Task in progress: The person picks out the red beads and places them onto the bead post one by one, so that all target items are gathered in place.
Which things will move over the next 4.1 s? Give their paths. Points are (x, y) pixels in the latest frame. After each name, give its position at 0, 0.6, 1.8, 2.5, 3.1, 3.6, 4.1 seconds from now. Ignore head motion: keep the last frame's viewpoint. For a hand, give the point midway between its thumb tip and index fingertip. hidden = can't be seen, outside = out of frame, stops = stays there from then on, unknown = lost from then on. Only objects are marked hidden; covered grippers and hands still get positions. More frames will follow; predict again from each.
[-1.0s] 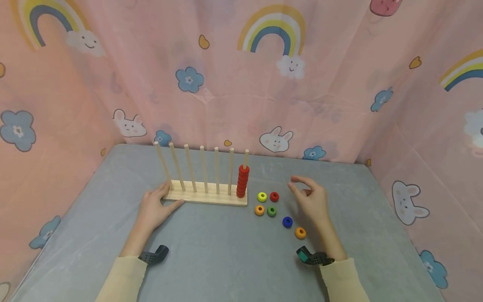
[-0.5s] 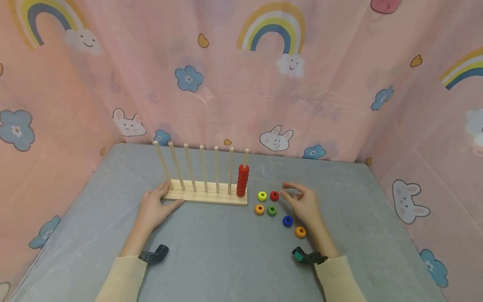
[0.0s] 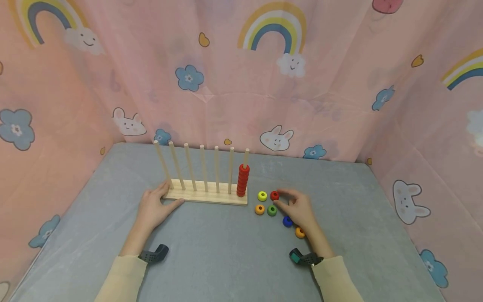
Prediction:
red wooden bead: (275, 195) (275, 196) (277, 194) (281, 191) (279, 188) (275, 180) (271, 169)
right hand: (281, 196) (281, 195) (283, 194) (287, 190) (285, 188) (281, 180) (277, 169)

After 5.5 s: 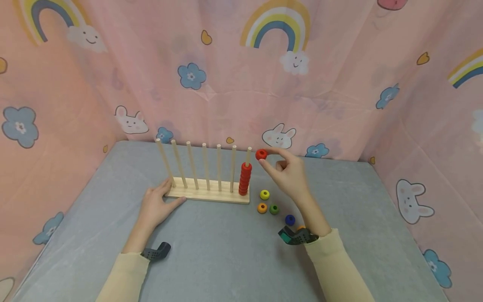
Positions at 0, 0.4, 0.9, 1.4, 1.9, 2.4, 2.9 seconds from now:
red wooden bead: (261, 154) (259, 148) (252, 146) (249, 148) (249, 152) (249, 152) (247, 162)
right hand: (268, 155) (266, 149) (259, 147) (256, 149) (256, 153) stops

